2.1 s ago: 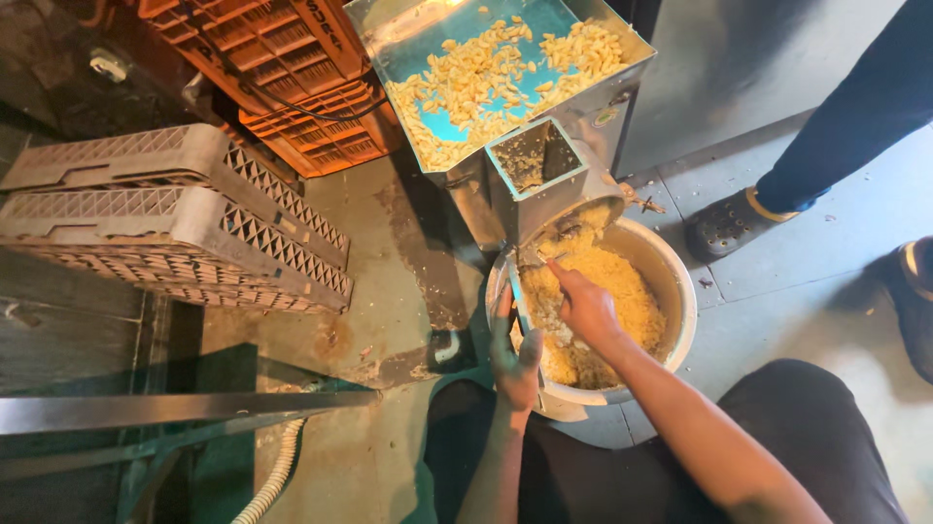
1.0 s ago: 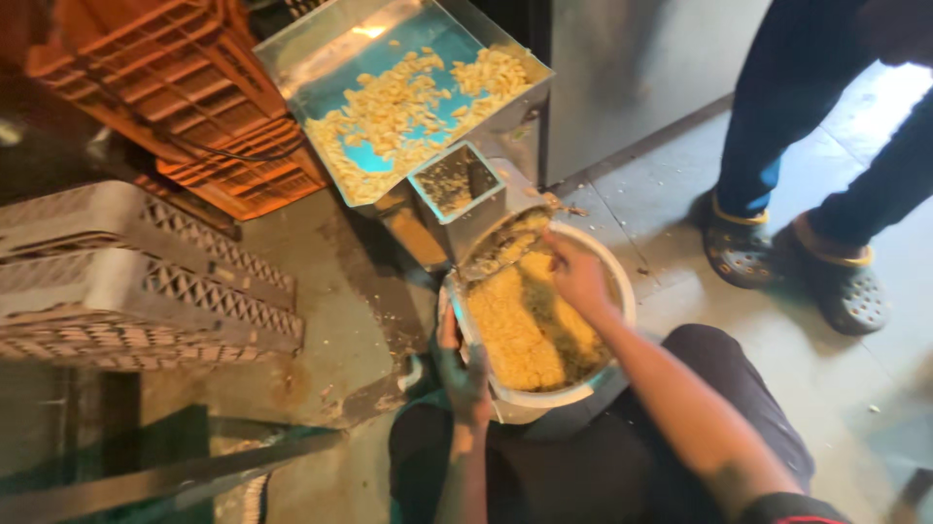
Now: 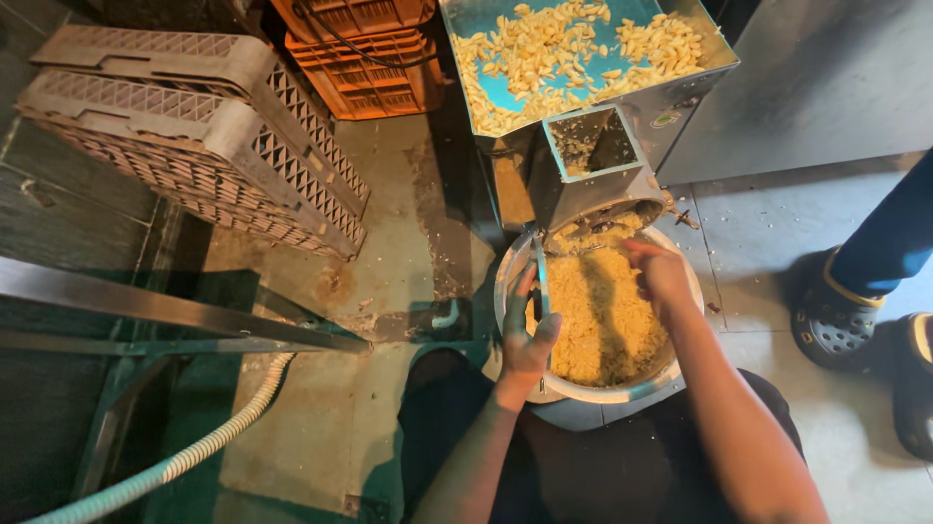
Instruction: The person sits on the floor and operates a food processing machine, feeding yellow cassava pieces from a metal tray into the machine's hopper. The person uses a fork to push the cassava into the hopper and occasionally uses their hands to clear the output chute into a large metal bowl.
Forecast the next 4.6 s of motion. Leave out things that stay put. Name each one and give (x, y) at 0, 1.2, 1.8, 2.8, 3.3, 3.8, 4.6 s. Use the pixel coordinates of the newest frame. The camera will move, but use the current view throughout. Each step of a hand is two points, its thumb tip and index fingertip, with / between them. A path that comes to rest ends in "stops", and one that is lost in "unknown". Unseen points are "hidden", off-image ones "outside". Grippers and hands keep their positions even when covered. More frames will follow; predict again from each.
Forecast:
metal fork: (602, 246) (635, 241) (606, 275) (684, 258) (654, 237) (606, 250) (661, 255)
round hinged metal machine lid: (542, 288) (544, 300) (547, 302) (562, 301) (564, 300) (568, 302) (552, 301)
left hand: (559, 317)/(535, 269) (553, 330)/(534, 276) (562, 330)/(538, 277) (569, 328)/(542, 278) (580, 323)/(542, 280) (587, 321)/(554, 276) (566, 329)/(539, 282)
right hand: (639, 256)/(628, 244) (645, 275)/(642, 252) (649, 300)/(626, 285) (704, 301)/(697, 268) (669, 277)/(664, 248) (632, 276)/(619, 252) (677, 284)/(672, 259)

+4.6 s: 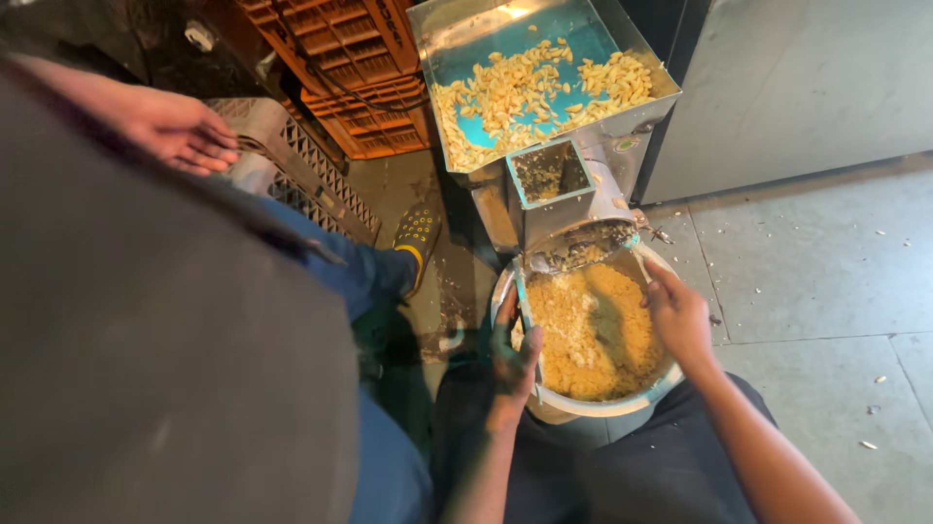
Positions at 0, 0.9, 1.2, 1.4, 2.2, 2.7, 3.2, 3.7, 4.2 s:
metal fork: (637, 259) (620, 251) (641, 253) (618, 245) (591, 300) (552, 269) (620, 246) (561, 275) (627, 277)
round hinged metal machine lid: (525, 307) (515, 307) (512, 307) (515, 299) (513, 308) (509, 311) stops
left hand: (536, 333)/(516, 290) (524, 334)/(510, 288) (523, 334)/(506, 287) (521, 338)/(506, 285) (516, 340)/(505, 288) (507, 341)/(498, 288) stops
right hand: (653, 287)/(648, 263) (652, 279)/(634, 264) (671, 278)/(658, 254) (636, 284)/(626, 256) (618, 341)/(610, 313) (565, 301)/(558, 269) (626, 278)/(626, 254) (590, 296)/(576, 282) (643, 312)/(639, 292)

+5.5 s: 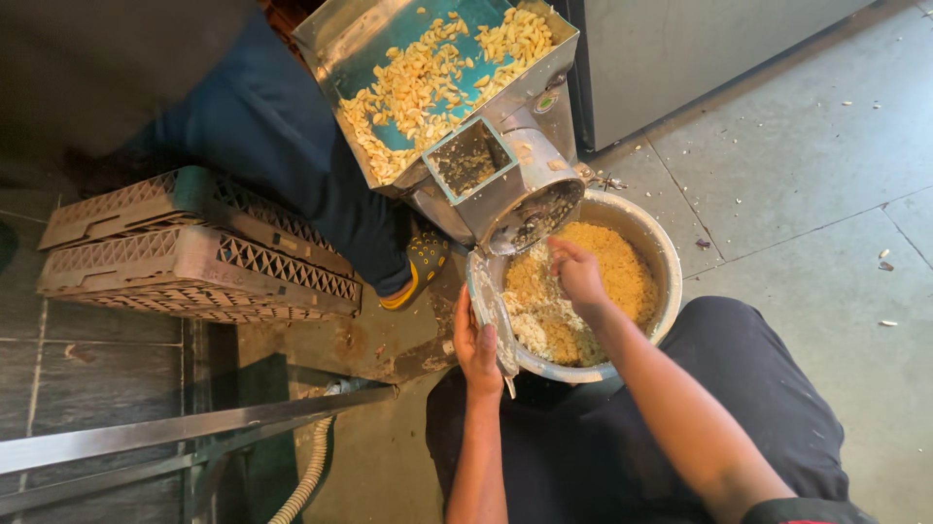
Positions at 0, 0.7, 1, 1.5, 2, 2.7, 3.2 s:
metal fork: (551, 247) (573, 208) (558, 209) (562, 213) (549, 224) (541, 228) (518, 238)
right hand: (558, 257)/(548, 239) (587, 246)/(584, 222) (559, 235)/(561, 216) (567, 238)/(566, 221) (563, 241)/(553, 226) (567, 263)/(554, 241) (536, 264)/(524, 243)

